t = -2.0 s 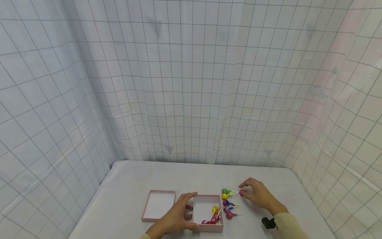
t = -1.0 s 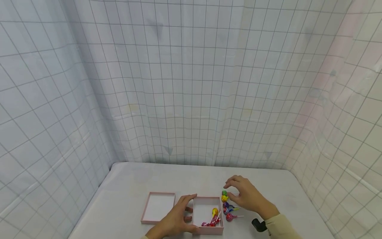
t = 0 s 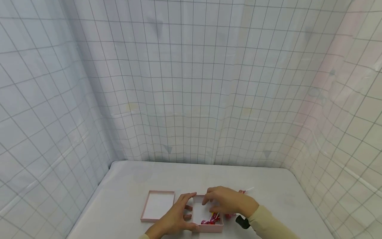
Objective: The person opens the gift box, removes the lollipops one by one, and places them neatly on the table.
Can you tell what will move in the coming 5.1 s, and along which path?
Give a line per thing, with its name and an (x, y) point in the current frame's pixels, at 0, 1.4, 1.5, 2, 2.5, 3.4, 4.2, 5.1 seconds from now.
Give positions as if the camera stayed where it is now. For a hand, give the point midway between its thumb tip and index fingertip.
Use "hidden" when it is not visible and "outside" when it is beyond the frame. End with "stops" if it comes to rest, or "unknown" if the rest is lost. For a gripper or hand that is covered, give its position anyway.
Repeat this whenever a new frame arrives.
pink lollipop: (204, 222) (203, 222) (202, 221) (201, 216) (200, 210) (214, 196) (233, 191) (243, 195)
right hand: (201, 208) (193, 222) (193, 221) (194, 219) (193, 210) (206, 197) (225, 192) (235, 195)

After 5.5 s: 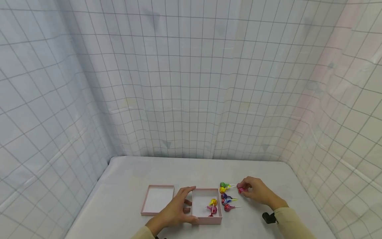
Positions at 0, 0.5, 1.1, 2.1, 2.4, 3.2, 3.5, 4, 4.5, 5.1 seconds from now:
right hand: (234, 191) (233, 191) (233, 190) (208, 196) (204, 198) (207, 204) (208, 205) (205, 204) (204, 200) (207, 196)

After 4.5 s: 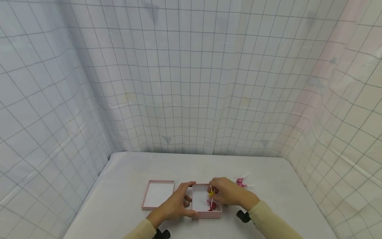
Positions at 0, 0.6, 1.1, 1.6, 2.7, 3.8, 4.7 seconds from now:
yellow lollipop: (212, 194) (215, 190) (220, 191) (226, 188) (240, 189) (243, 193) (242, 192)
right hand: (204, 195) (207, 191) (212, 193) (218, 188) (231, 190) (235, 194) (235, 191)

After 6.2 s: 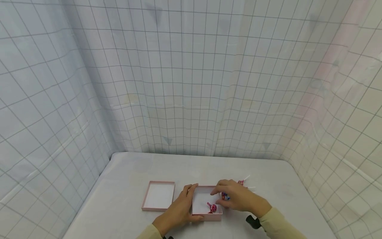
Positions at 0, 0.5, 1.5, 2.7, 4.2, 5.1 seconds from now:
red lollipop: (211, 212) (211, 212) (209, 208) (220, 196) (242, 197) (243, 200)
right hand: (208, 199) (203, 209) (204, 207) (220, 198) (240, 198) (241, 201)

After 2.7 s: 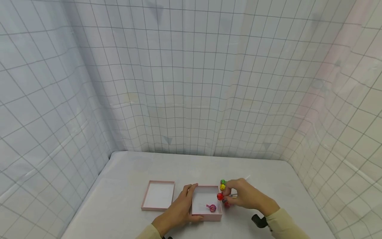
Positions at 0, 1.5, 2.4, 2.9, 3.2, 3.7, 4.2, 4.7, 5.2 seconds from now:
red lollipop: (220, 197) (242, 197) (243, 200) (244, 201) (244, 201) (243, 202) (243, 202) (243, 202) hidden
right hand: (220, 199) (240, 198) (241, 202) (241, 202) (241, 201) (242, 200) (237, 196) (226, 195) (213, 197)

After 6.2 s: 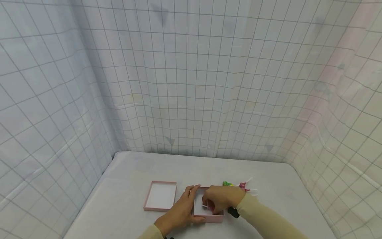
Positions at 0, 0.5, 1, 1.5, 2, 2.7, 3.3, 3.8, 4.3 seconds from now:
pink lollipop: (212, 208) (211, 208) (210, 207) (212, 200) (223, 197) (245, 202) (248, 208) stops
right hand: (204, 210) (203, 210) (203, 207) (205, 201) (216, 197) (236, 203) (240, 208) stops

